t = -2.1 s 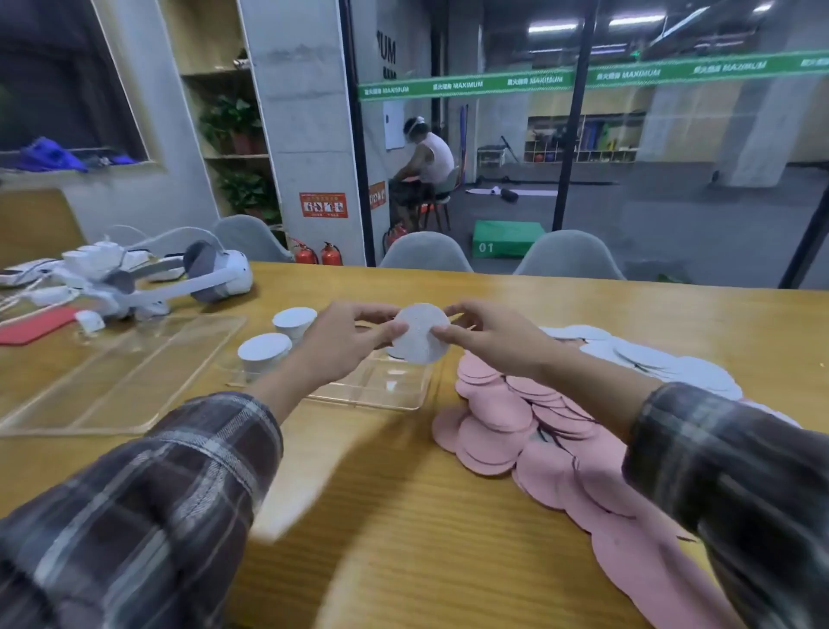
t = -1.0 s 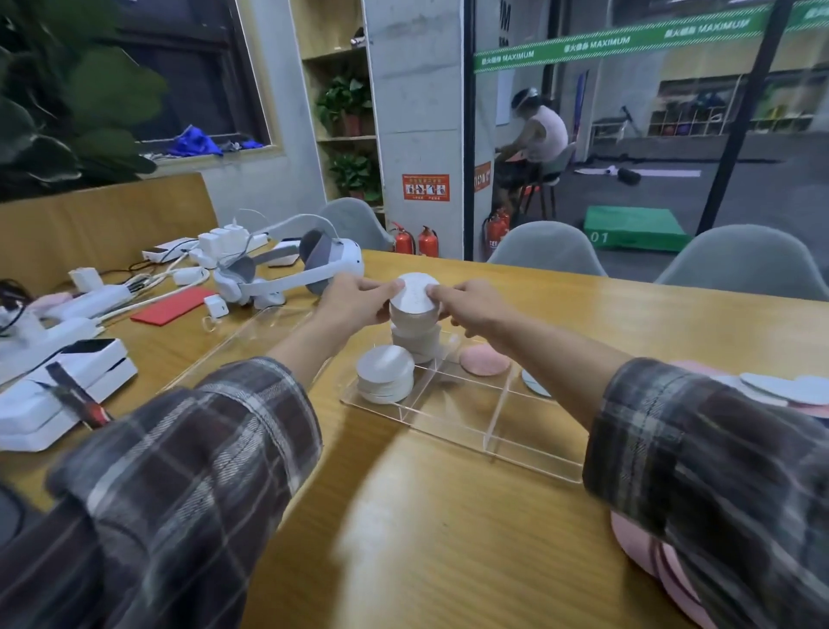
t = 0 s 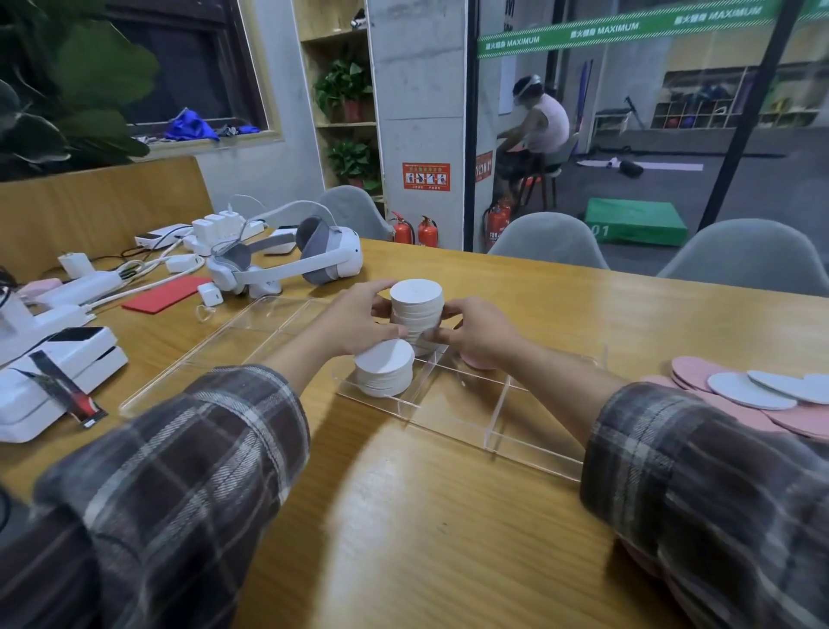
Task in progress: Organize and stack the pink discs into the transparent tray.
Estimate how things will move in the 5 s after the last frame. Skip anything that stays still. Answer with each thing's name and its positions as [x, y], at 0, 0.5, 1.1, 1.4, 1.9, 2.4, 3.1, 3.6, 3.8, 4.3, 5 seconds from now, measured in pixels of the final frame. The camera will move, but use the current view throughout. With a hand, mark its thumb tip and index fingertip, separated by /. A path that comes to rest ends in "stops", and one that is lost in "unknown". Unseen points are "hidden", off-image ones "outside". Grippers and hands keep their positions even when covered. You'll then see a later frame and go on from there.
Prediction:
left hand: [407, 333]/[396, 279] [450, 299]/[455, 256] [800, 415]/[794, 381] outside/[798, 375] outside outside outside outside outside outside outside/[815, 476]
right hand: [424, 333]/[435, 314] [507, 327]/[522, 294] outside outside outside outside outside outside outside outside outside

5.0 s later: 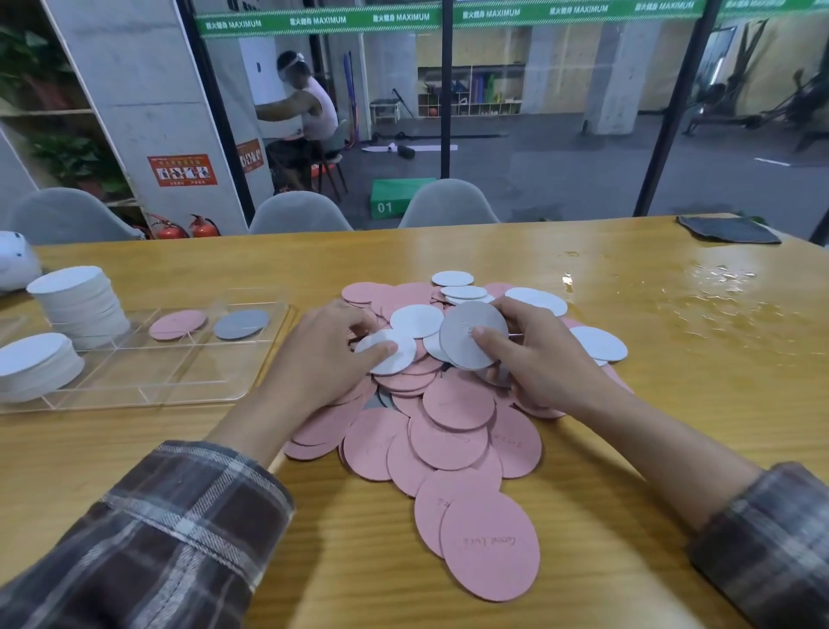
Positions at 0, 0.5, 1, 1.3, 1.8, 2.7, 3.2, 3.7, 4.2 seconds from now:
bunch of white discs: [473, 335] [475, 336] [475, 336] [471, 344] [458, 353] [484, 334] [475, 340] [460, 346] [490, 326]
white paper disc: [386, 351] [391, 353] [423, 355] [437, 359] hidden hidden hidden hidden hidden
white paper disc: hidden hidden hidden hidden hidden [426, 364] [437, 350] hidden hidden
white paper disc: hidden hidden hidden hidden hidden hidden hidden [425, 316] [420, 333]
left hand: [392, 339]/[385, 332] [386, 347]/[376, 323] [411, 327]/[411, 330] [418, 341]/[434, 325] [431, 344]/[429, 329] [414, 348]/[424, 320] [422, 327]/[420, 324] [437, 324]/[425, 331] [422, 347]/[414, 355]
right hand: [479, 324]/[479, 331] [481, 325]/[480, 329] [489, 316]/[489, 340] [483, 319]/[482, 343] [461, 333]/[461, 349] [489, 318]/[493, 334] [488, 317]/[495, 342] [465, 339]/[460, 340] [494, 314]/[487, 300]

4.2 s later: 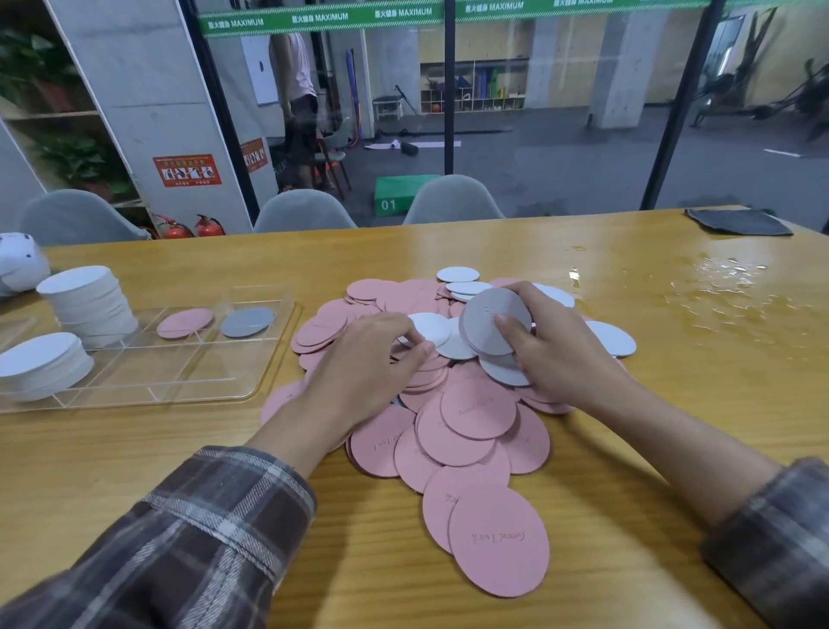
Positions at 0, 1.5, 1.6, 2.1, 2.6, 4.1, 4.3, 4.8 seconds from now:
bunch of white discs: [496, 322] [481, 332] [478, 329] [519, 316] [531, 320] [554, 317] [549, 318] [529, 327]
white paper disc: [426, 329] [469, 332] hidden hidden hidden hidden hidden hidden
white paper disc: hidden hidden hidden [511, 363] [511, 363] [513, 326] [521, 335] [521, 327]
left hand: [428, 343]/[420, 352] [441, 340]/[437, 345] [455, 343]/[445, 348] [468, 336]/[444, 313] [438, 324]/[441, 293] [483, 340]/[483, 336] [486, 345]/[488, 334] [487, 343]/[495, 322]
right hand: [500, 309]/[493, 296] [498, 302]/[485, 324] [485, 310]/[477, 321] [526, 299]/[514, 290] [539, 305]/[524, 291] [562, 304]/[546, 290] [557, 307]/[542, 293] [549, 303]/[522, 303]

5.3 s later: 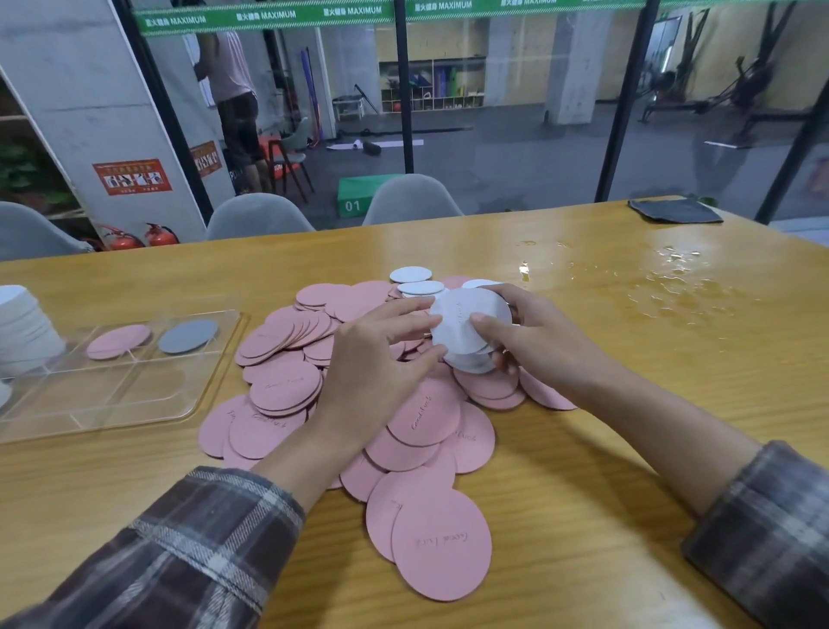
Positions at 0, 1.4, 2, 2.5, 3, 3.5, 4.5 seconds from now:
bunch of white discs: [475, 319] [501, 314] [499, 316] [477, 328] [480, 321] [507, 305] [520, 306]
left hand: [440, 351]/[440, 318] [440, 343]/[447, 331] [432, 339]/[436, 328] [439, 326]/[438, 318] [451, 328]/[445, 339] [463, 359]/[450, 333] [478, 342]/[456, 315]
right hand: [475, 313]/[466, 294] [509, 301]/[495, 289] [508, 299]/[489, 296] [492, 299]/[469, 301] [484, 310]/[470, 301] [516, 290]/[503, 277] [526, 294]/[515, 278]

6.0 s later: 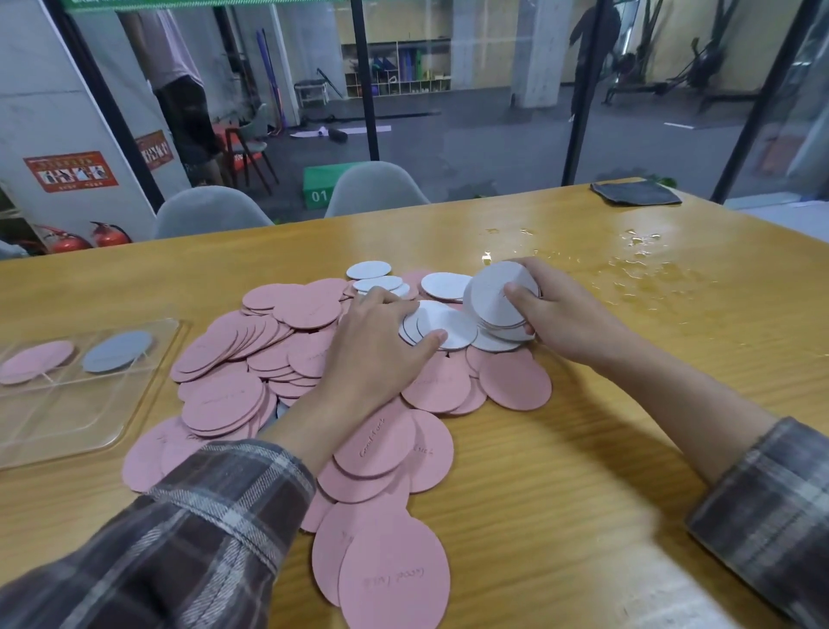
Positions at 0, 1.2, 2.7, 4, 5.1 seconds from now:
bunch of white discs: [503, 294] [491, 299] [495, 296] [493, 300] [477, 311]
white paper disc: hidden hidden hidden [429, 337] [450, 316]
left hand: [440, 330]/[419, 304] [415, 303]/[418, 302] [453, 362]/[442, 303] [436, 334]/[420, 310] [421, 313]/[424, 275]
right hand: [509, 280]/[497, 269] [497, 282]/[477, 272] [499, 284]/[487, 269] [499, 290]/[486, 271] [490, 297]/[462, 285]

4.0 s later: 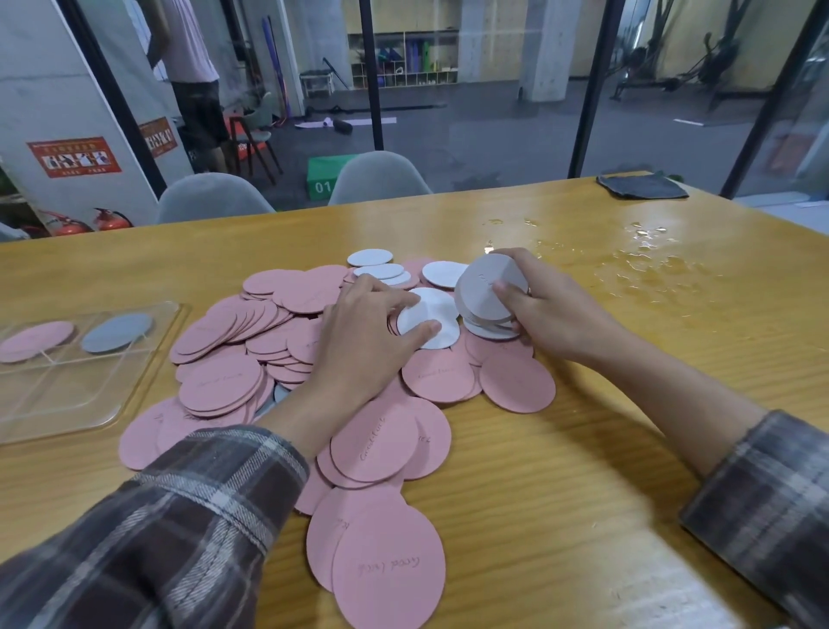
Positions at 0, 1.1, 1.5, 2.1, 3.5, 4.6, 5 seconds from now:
bunch of white discs: [494, 288] [478, 299] [463, 309] [514, 269] [488, 293] [493, 281] [487, 293]
white paper disc: [429, 324] [450, 303] hidden hidden hidden hidden hidden
white paper disc: hidden hidden hidden [441, 310] [475, 298] hidden hidden
white paper disc: hidden hidden hidden [490, 326] [490, 326] [475, 324] [455, 307]
left hand: [436, 321]/[420, 297] [421, 299]/[425, 261] [433, 303]/[432, 282] [452, 316]/[457, 302] [449, 295]/[443, 285] [460, 331]/[461, 297] [434, 310]/[437, 298]
right hand: [500, 278]/[487, 259] [490, 285]/[462, 272] [469, 300]/[449, 276] [523, 261]/[510, 238] [507, 268]/[477, 276] [497, 272]/[484, 251] [493, 272]/[466, 265]

